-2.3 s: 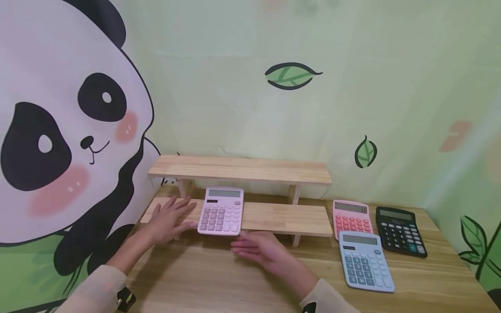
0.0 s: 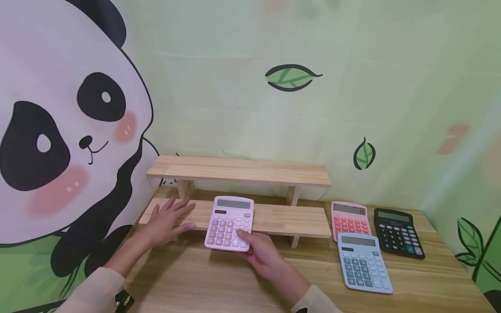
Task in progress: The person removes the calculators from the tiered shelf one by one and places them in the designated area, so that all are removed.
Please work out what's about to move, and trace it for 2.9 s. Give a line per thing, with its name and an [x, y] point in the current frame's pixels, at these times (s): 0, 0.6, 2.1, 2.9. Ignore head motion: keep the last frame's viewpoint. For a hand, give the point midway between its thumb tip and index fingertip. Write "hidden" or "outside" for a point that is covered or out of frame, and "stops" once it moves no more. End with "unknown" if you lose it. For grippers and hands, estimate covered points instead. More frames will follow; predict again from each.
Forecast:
light pink calculator: [230, 223] [237, 228] [389, 232] hidden
right hand: [235, 225] [241, 227] [383, 234] unknown

